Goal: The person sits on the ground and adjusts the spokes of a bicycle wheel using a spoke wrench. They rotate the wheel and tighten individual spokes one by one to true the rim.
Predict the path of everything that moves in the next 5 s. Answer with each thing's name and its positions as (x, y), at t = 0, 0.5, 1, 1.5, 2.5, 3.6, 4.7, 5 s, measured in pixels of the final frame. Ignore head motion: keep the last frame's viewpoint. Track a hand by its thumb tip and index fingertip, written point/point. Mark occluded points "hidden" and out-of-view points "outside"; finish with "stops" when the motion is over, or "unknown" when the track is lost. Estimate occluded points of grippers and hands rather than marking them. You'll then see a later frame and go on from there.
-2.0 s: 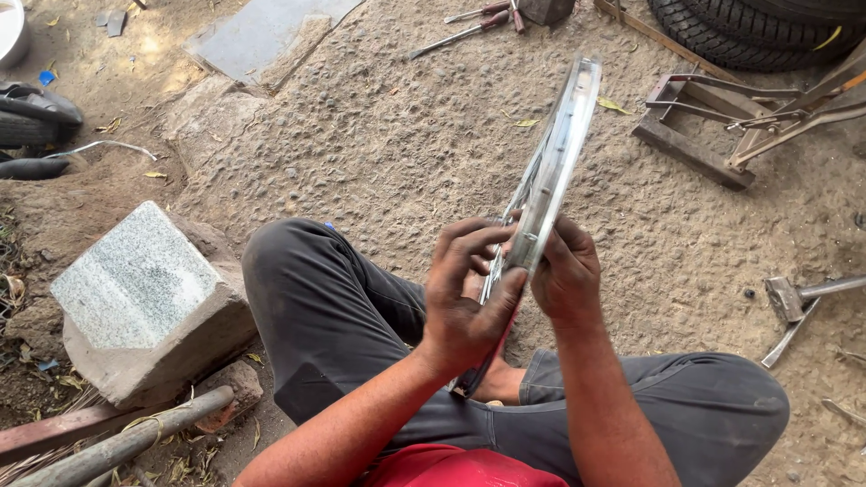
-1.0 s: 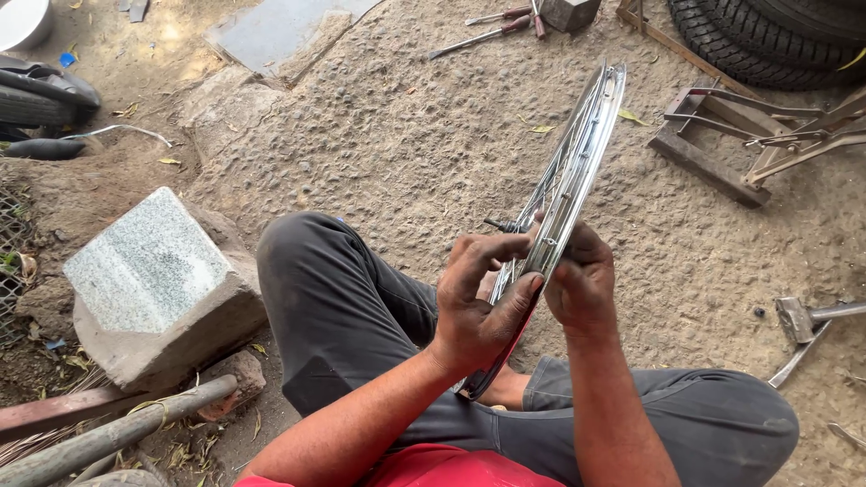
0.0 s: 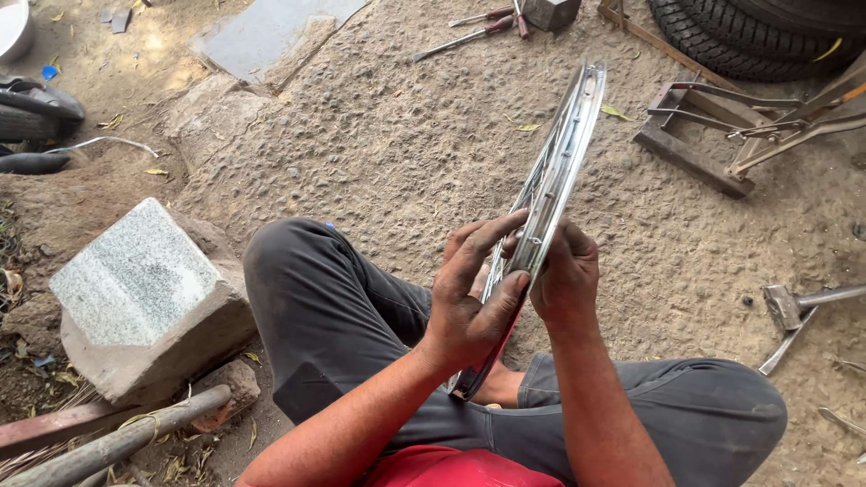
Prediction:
left hand: (524, 276)/(514, 223) (522, 281)/(505, 230) (519, 279)/(504, 224) (520, 277)/(503, 238) (532, 241)/(532, 225) (532, 250)/(533, 233) stops
right hand: (556, 231)/(538, 221) (548, 235)/(541, 226) (514, 260)/(515, 231) (541, 264)/(525, 235) (545, 249)/(534, 231) (533, 274)/(534, 230) (536, 267)/(519, 239) (517, 262)/(529, 218)

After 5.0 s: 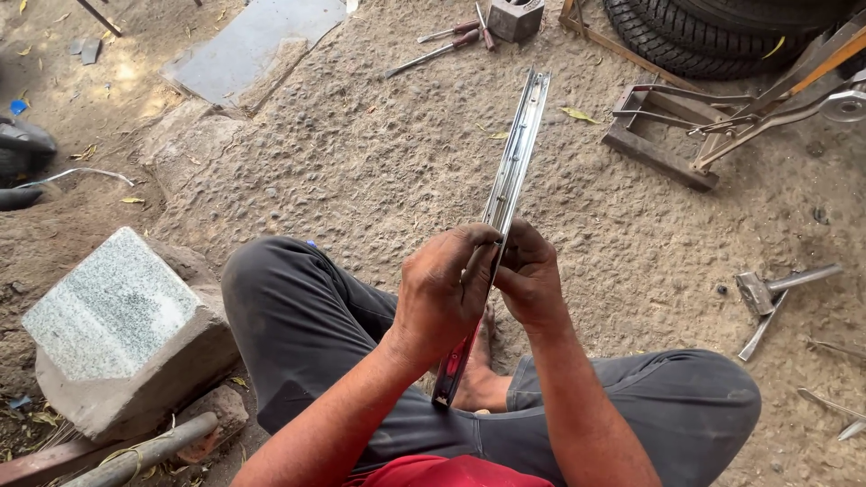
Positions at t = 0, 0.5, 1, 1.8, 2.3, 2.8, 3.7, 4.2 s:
right hand: (488, 265)/(496, 221) (495, 240)/(494, 226) (496, 275)/(498, 232) (493, 265)/(495, 232) (502, 238)/(494, 227) (508, 244)/(496, 227) (512, 241)/(509, 228) (498, 249)/(496, 234)

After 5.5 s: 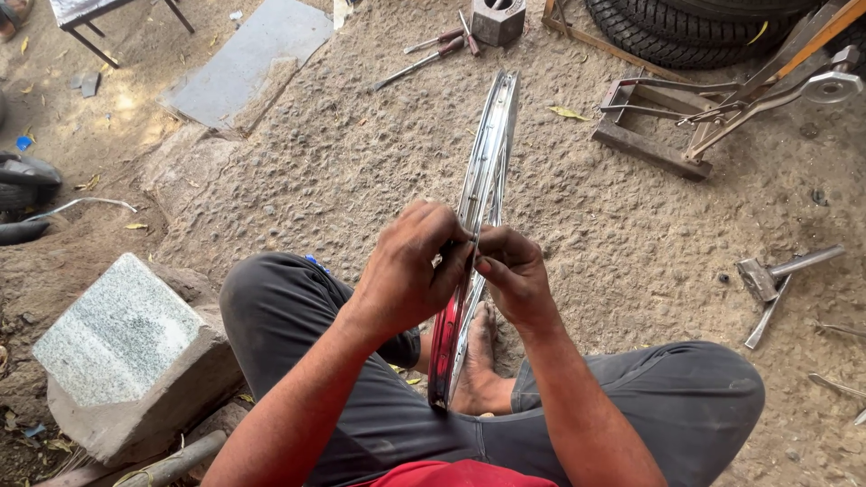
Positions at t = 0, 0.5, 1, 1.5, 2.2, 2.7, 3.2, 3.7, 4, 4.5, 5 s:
small metal spoke wrench: hidden hidden hidden hidden hidden (479, 256) (490, 233) (485, 246) (485, 252) stops
left hand: (466, 248)/(451, 242) (461, 252)/(454, 238) (463, 248)/(457, 239) (461, 251)/(461, 235) (463, 251)/(458, 238) (416, 258)/(425, 257) (450, 261)/(448, 288) (455, 257)/(442, 253) (454, 261)/(438, 249) (455, 261)/(440, 245) (456, 264)/(438, 236)
right hand: (480, 264)/(475, 254) (477, 263)/(471, 233) (480, 260)/(477, 227) (479, 260)/(476, 227) (480, 259)/(477, 227) (478, 261)/(478, 221) (496, 259)/(499, 223) (489, 257)/(477, 241) (481, 260)/(472, 246) (468, 267)/(469, 236) (475, 267)/(493, 246)

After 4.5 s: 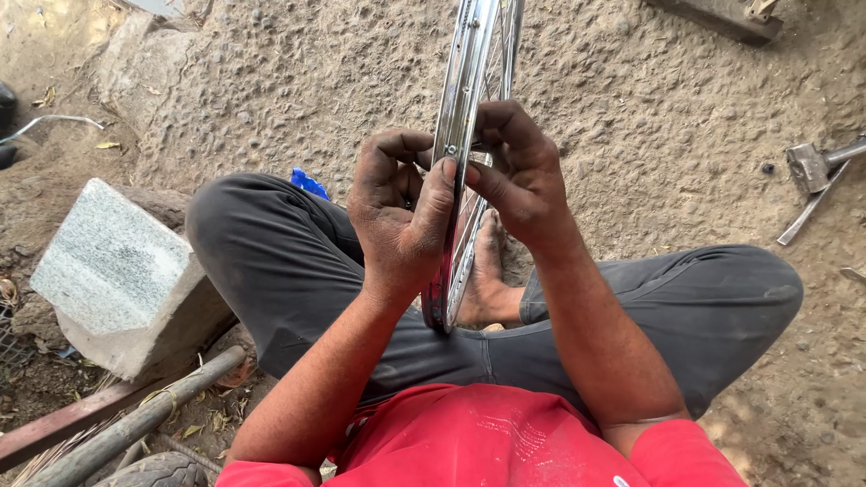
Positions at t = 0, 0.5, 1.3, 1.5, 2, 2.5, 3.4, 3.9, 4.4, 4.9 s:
chrome spoked bicycle wheel: (461, 135) (460, 134) (467, 137) (462, 136) (470, 134) stops
left hand: (448, 166)/(428, 146) (448, 170)/(425, 133) (452, 177)/(426, 137) (449, 174)/(424, 138) (450, 176)/(438, 139) (466, 171)/(443, 131) (472, 171)/(454, 140) (464, 173)/(445, 142) stops
right hand: (464, 172)/(466, 132) (473, 172)/(496, 143) (454, 178)/(482, 169) (467, 179)/(488, 142) (468, 180)/(467, 134) (504, 144)/(485, 133) (492, 164)/(484, 139) (485, 166)/(490, 127) (484, 187)/(484, 134) (497, 159)/(485, 132)

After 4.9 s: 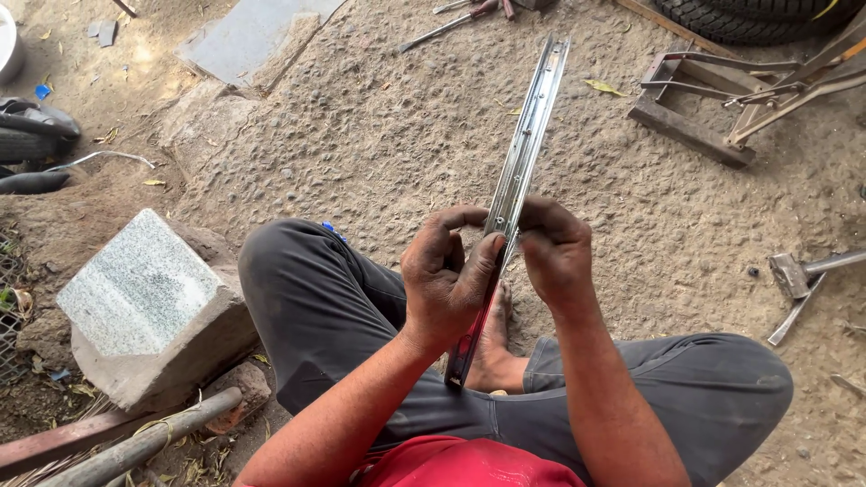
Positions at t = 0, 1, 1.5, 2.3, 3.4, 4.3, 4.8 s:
left hand: (500, 239)/(485, 212) (502, 238)/(503, 205) (511, 236)/(511, 207) (513, 229)/(512, 206) (514, 229)/(514, 210) (510, 228)/(511, 207) (510, 220)/(503, 208)
right hand: (521, 233)/(512, 210) (533, 214)/(520, 215) (534, 224)/(525, 199) (540, 208)/(535, 211) (512, 237)/(510, 201) (529, 218)/(526, 200) (526, 222)/(518, 202)

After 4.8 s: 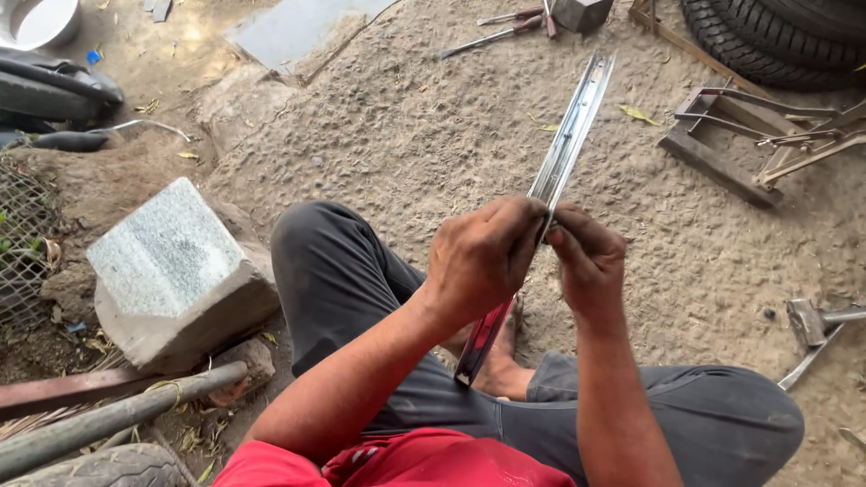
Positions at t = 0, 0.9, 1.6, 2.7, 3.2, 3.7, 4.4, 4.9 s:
left hand: (543, 225)/(538, 213) (535, 230)/(540, 226) (523, 238)/(514, 208) (538, 246)/(519, 208) (531, 238)/(524, 243) (522, 231)/(518, 239) (526, 241)/(517, 215) (527, 244)/(525, 229)
right hand: (555, 231)/(550, 211) (546, 237)/(539, 223) (555, 238)/(551, 222) (511, 226)/(516, 207) (542, 221)/(542, 206) (529, 232)/(528, 213) (544, 220)/(543, 201) (548, 228)/(545, 210)

